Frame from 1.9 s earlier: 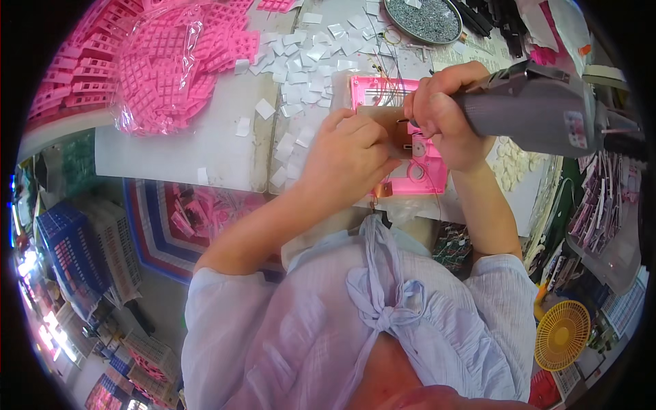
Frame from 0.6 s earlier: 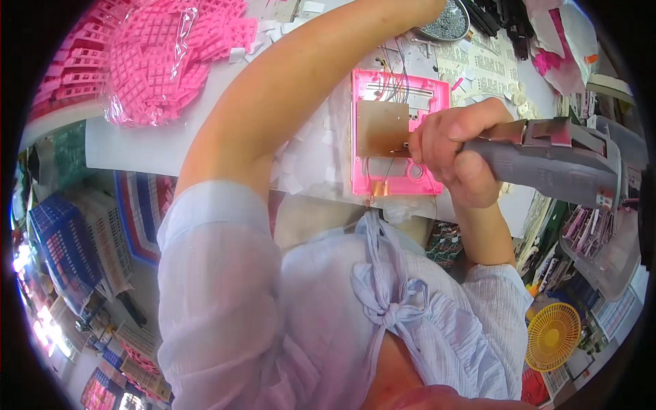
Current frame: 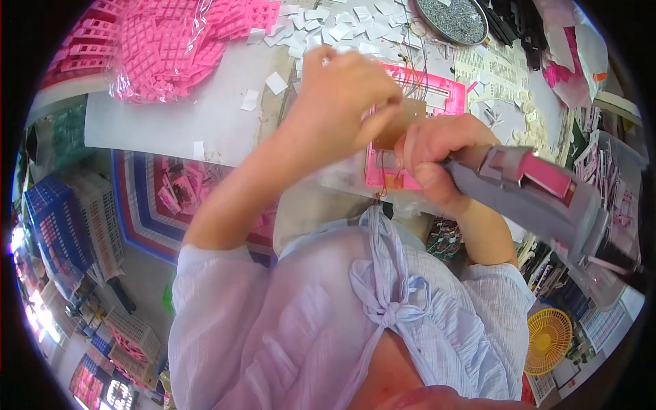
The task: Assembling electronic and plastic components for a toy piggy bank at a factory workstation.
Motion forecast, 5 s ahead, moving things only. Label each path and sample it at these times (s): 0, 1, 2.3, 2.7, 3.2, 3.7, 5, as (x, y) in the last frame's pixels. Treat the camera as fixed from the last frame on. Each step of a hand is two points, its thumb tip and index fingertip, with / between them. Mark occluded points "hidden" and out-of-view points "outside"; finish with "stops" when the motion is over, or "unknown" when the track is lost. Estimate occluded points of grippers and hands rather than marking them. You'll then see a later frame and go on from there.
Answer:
grey electric screwdriver: (523, 193) (527, 103) hidden hidden (575, 74) stops
small copper-coloured component with wires: (393, 180) (393, 180) (405, 143) (400, 149) (395, 145) (401, 142) (389, 155)
left hand: (392, 107)/(395, 101) (371, 173)/(383, 165) (387, 145)/(390, 139) (388, 152)/(387, 147) (373, 145)/(379, 137) (380, 149)/(385, 141) (386, 146)/(389, 142)
right hand: (412, 173)/(426, 152) (416, 84)/(426, 71) (413, 143)/(412, 139) (410, 153)/(413, 150) (408, 150)/(410, 146) (411, 148)/(412, 143) (397, 169)/(402, 159)

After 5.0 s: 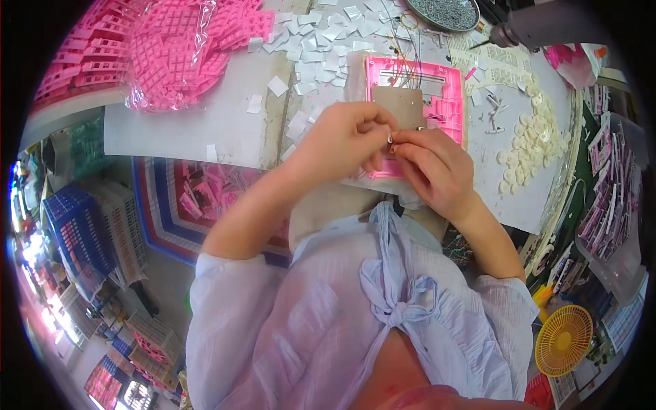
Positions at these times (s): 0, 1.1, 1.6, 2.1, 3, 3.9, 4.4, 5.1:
bunch of thin wires: (406, 67) (406, 67) (406, 67) (406, 67) (406, 67) (411, 72) (412, 76) (403, 80)
left hand: (386, 138)/(390, 134) (346, 129)/(340, 119) (375, 123)/(371, 125) (417, 167)/(418, 156) (403, 188)/(434, 179) (404, 81)/(395, 69) (397, 76)/(391, 69) (396, 66)/(393, 62)
right hand: (399, 159)/(401, 149) (406, 173)/(396, 150) (401, 184)/(392, 160) (434, 177)/(436, 159) (444, 183)/(445, 174) (421, 82)/(431, 79) (431, 98)/(431, 88) (410, 111)/(414, 104)

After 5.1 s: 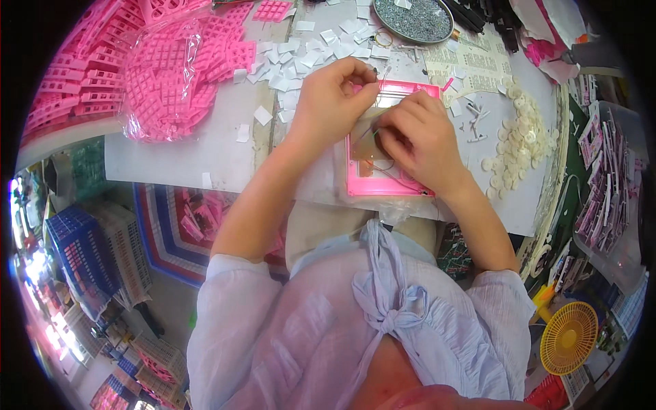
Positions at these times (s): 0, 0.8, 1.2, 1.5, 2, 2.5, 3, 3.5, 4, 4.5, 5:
bunch of thin wires: (377, 100) (384, 94) (381, 97) (382, 95) (380, 101) (404, 90) (405, 93) (409, 89) (409, 89) (401, 96) (383, 93)
left hand: (372, 87)/(369, 83) (371, 92)/(374, 88) (364, 90)/(368, 85) (367, 90)/(370, 87) (352, 113)/(343, 109) (374, 81)/(371, 62) (383, 105)/(381, 98) (395, 102)/(390, 99) (380, 112)/(382, 105) (387, 126)/(376, 105) (384, 125)/(374, 107)
right hand: (388, 130)/(391, 123) (440, 97)/(433, 85) (456, 117)/(450, 103) (452, 113)/(447, 101) (413, 107)/(409, 96) (399, 91)/(402, 83) (407, 91)/(405, 82) (417, 84)/(408, 76) (438, 69)/(431, 63) (445, 68)/(423, 75) (484, 79)/(462, 84)

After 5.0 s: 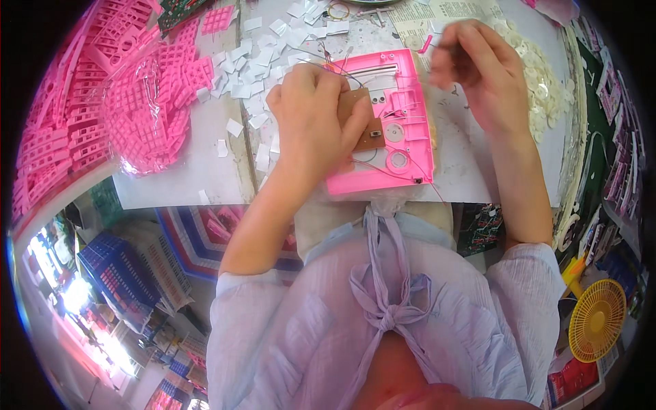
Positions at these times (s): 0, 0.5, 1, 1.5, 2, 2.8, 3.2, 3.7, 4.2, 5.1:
bunch of thin wires: (346, 74) (356, 71) (338, 73) (343, 76) (350, 71) (370, 89) (376, 96) (378, 96) (379, 95) hidden
left hand: (361, 107)/(344, 90) (366, 95)/(347, 80) (340, 104)/(342, 96) (329, 79)/(319, 69) (342, 60)/(341, 44) (355, 86)/(354, 77) (364, 93)/(358, 88) (370, 104)/(368, 92) (365, 87)/(359, 84) (366, 72)/(365, 66)
right hand: (463, 29)/(438, 40) (496, 244)/(475, 231) (408, 118)/(401, 101) (358, 56)/(359, 44) (354, 52)/(349, 38) (395, 121)/(397, 116) (395, 121)/(397, 114) (402, 120)/(400, 110) (389, 93)/(388, 84) (397, 116)/(381, 94)

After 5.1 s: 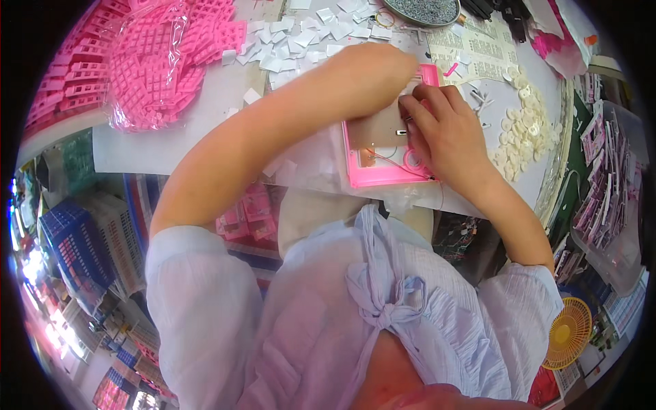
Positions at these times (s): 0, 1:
left hand: (398, 79)/(395, 74) (392, 92)/(389, 88)
right hand: (415, 125)/(408, 102) (418, 104)/(407, 79)

